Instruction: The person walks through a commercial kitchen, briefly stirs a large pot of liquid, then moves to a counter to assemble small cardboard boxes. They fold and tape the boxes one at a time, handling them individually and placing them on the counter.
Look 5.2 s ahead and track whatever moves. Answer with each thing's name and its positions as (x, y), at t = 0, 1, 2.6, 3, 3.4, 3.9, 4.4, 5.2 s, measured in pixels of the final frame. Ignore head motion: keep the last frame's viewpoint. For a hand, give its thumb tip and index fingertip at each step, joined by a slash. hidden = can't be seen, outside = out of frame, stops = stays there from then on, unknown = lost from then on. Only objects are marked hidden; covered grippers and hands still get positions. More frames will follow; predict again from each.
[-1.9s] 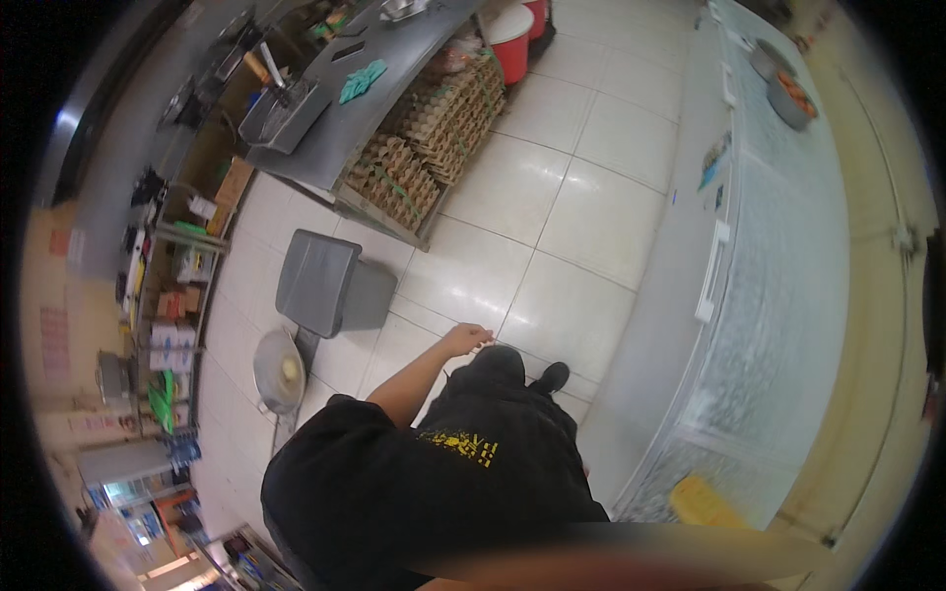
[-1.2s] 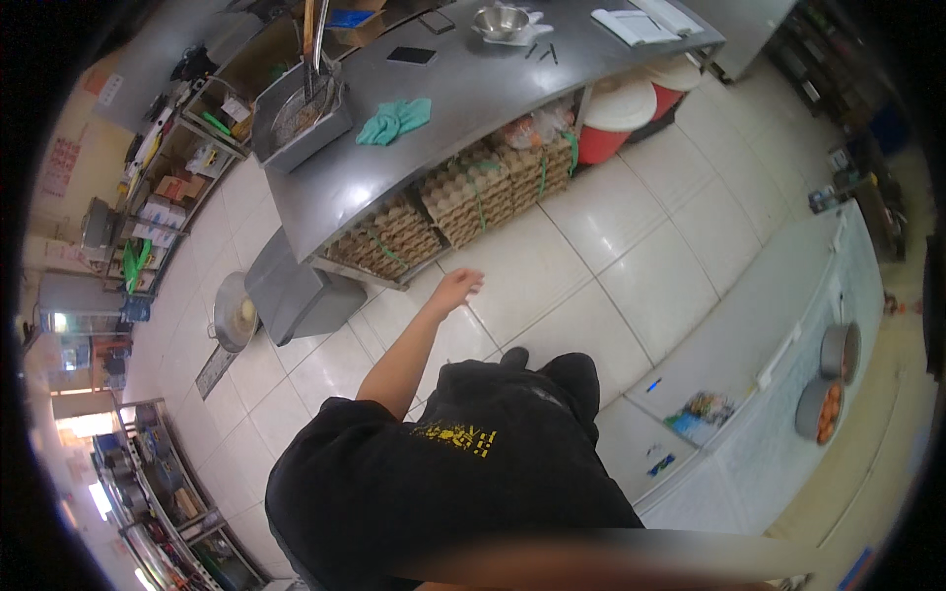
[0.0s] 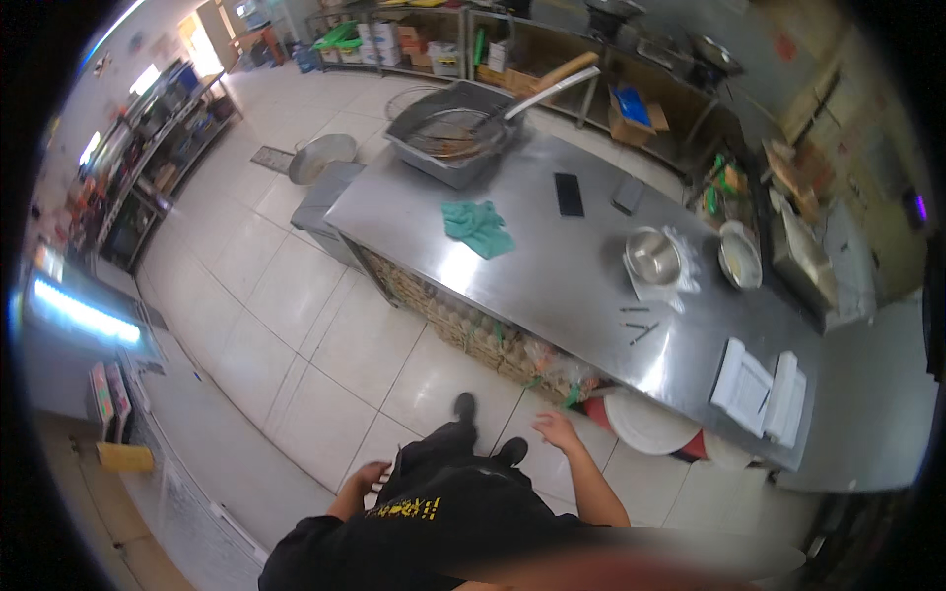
left hand: (393, 462)/(395, 466) (232, 311)/(237, 318) unknown
right hand: (533, 427)/(537, 418) (308, 276)/(321, 292) (385, 157)/(383, 163) (474, 48)/(475, 54) unknown

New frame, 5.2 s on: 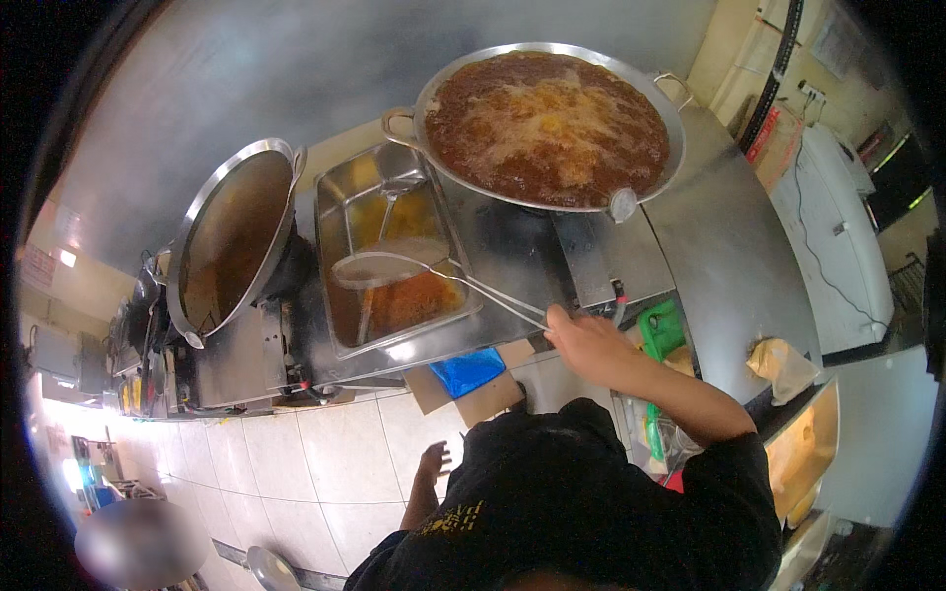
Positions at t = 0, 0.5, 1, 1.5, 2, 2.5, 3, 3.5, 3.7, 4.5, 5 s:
long-handled metal mesh skimmer: (446, 275) (636, 53) (654, 95) (634, 141) (613, 111) (626, 87) (642, 87) (685, 134) (667, 153) (625, 119) (639, 90)
left hand: (441, 443)/(445, 438) (503, 449)/(507, 445) (543, 468)/(537, 461) (537, 453)/(534, 450) (546, 470)/(534, 461) (531, 460)/(529, 456) (536, 400)/(533, 396) (631, 233)/(629, 206) (641, 239)/(639, 210) (644, 266)/(644, 239) (620, 339)/(616, 315)
right hand: (556, 334)/(555, 319) (710, 118)/(698, 104) (690, 128)/(678, 119) (645, 142)/(646, 149) (645, 115)/(635, 115) (663, 99)/(649, 86) (703, 104)/(681, 94) (713, 139)/(704, 141) (690, 149)/(686, 156) (664, 118)/(655, 124) (676, 87)/(657, 77)

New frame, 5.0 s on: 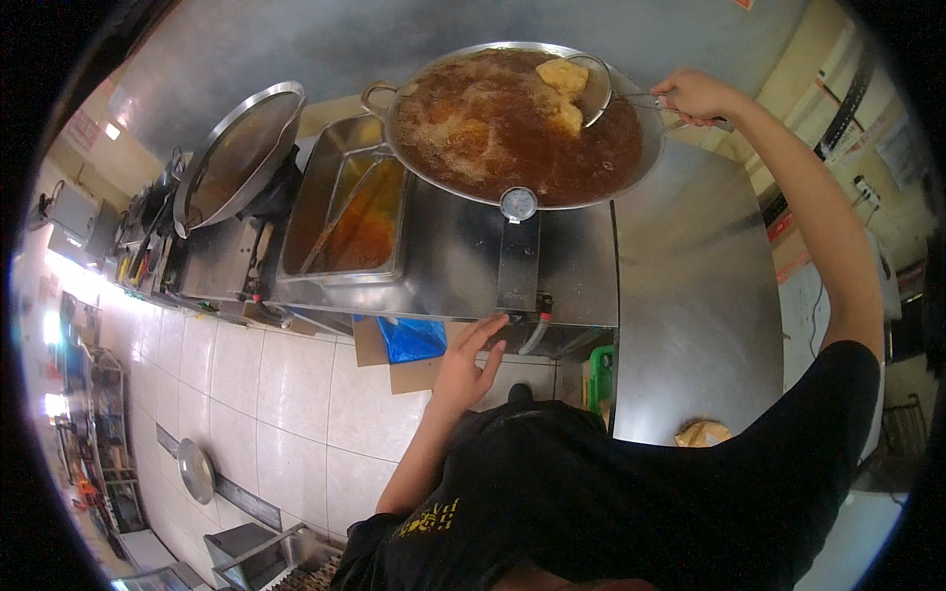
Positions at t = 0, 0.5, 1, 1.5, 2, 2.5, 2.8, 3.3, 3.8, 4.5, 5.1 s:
long-handled metal mesh skimmer: (624, 99) (618, 97) (662, 97) (613, 157) (580, 122) (622, 106) (616, 92) (631, 92) (641, 113) (384, 229) (386, 252)
left hand: (503, 344)/(505, 317) (506, 351)/(507, 322) (519, 290)/(519, 250) (547, 255)/(544, 209) (530, 305)/(534, 269) (435, 462)/(440, 464) (447, 451)/(447, 446) (439, 443)/(444, 440) (440, 435)/(441, 430) (465, 379)/(470, 382) (509, 313)/(526, 321)
right hand: (664, 100)/(650, 89) (688, 125)/(662, 109) (725, 133)/(702, 101) (634, 160)/(627, 162) (607, 133)/(600, 125) (662, 117)/(649, 106) (666, 105)/(648, 88) (753, 142)/(698, 98) (690, 144)/(676, 125) (446, 249)/(428, 239) (556, 366)/(556, 343)

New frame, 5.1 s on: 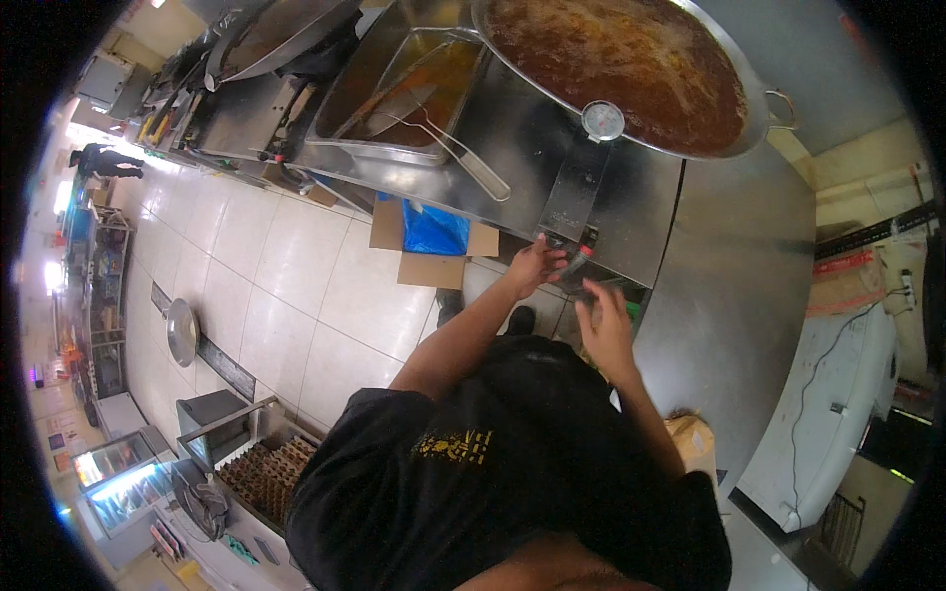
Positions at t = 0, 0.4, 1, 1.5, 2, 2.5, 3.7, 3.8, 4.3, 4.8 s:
left hand: (543, 233)/(558, 247) (541, 240)/(560, 252) (380, 339)/(398, 326) (300, 414)/(309, 400) (252, 354)/(265, 345) (197, 297)/(210, 290) (128, 332)/(133, 328) (127, 343)/(131, 338) (136, 410)/(139, 407) (177, 433)/(180, 430)
right hand: (581, 306)/(588, 282) (540, 334)/(544, 329) (353, 432)/(321, 417) (310, 527)/(306, 525) (240, 460)/(228, 469) (167, 379)/(163, 380) (119, 389)/(121, 396) (118, 400)/(120, 407) (128, 446)/(130, 452) (152, 437)/(150, 437)

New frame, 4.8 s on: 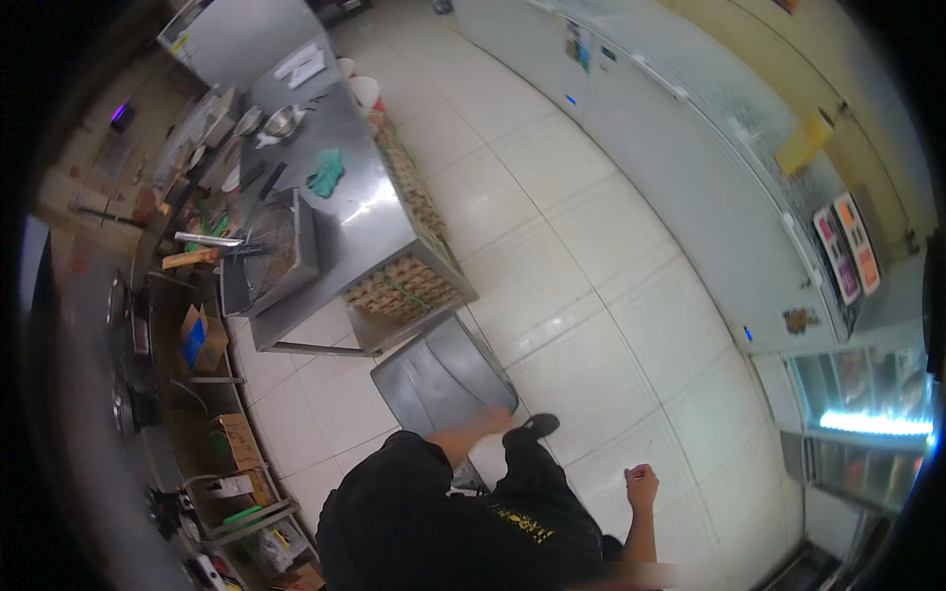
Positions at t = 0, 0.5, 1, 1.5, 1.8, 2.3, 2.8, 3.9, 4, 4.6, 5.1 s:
left hand: (510, 423)/(504, 421) (500, 466)/(490, 464) (499, 395)/(496, 410) (435, 227)/(423, 225) (401, 180)/(387, 180) (370, 136)/(356, 135) (385, 137)/(362, 133) (673, 262)/(666, 260) (688, 277)/(680, 274) (742, 534)/(743, 525) (705, 574)/(706, 565)
right hand: (624, 470)/(633, 473) (633, 540)/(632, 542) (660, 415)/(656, 420) (642, 250)/(644, 262) (598, 184)/(601, 189) (506, 110)/(518, 121) (502, 124)/(509, 129) (548, 381)/(542, 378) (544, 381)/(539, 380) (594, 518)/(586, 510) outside

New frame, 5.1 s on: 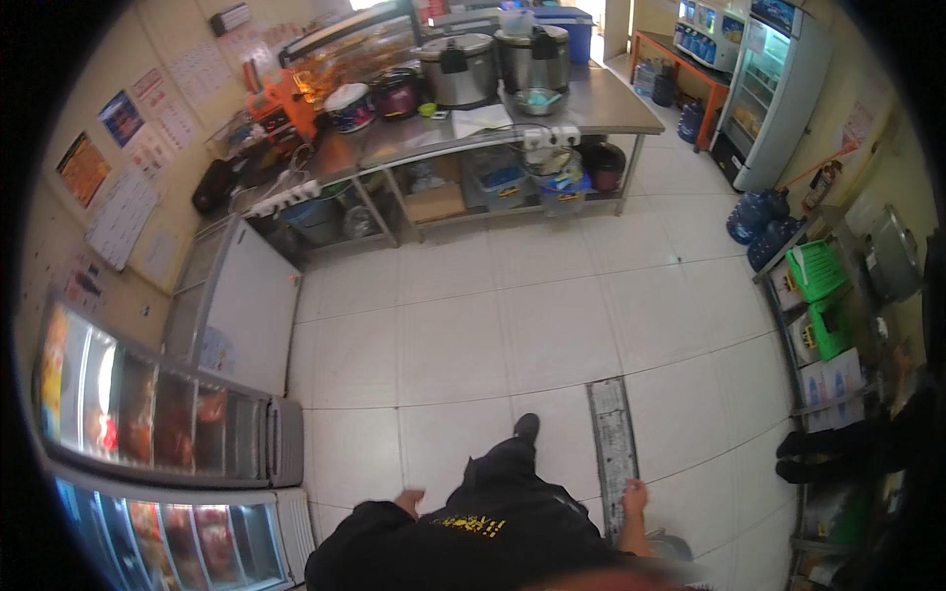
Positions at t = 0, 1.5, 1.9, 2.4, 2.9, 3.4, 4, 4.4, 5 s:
left hand: (430, 489)/(428, 490) (663, 125)/(662, 131) (619, 110)/(618, 115) (604, 76)/(603, 82) (585, 81)/(586, 85) (546, 60)/(547, 64) (501, 44)/(500, 47) (489, 51)/(489, 54) (432, 32)/(430, 34)
right hand: (627, 477)/(628, 480) (702, 90)/(696, 91) (675, 58)/(671, 61) (682, 99)/(682, 100) (609, 65)/(613, 69) (561, 43)/(564, 45) (526, 45)/(531, 47) (489, 27)/(491, 28) (458, 24)/(458, 25)

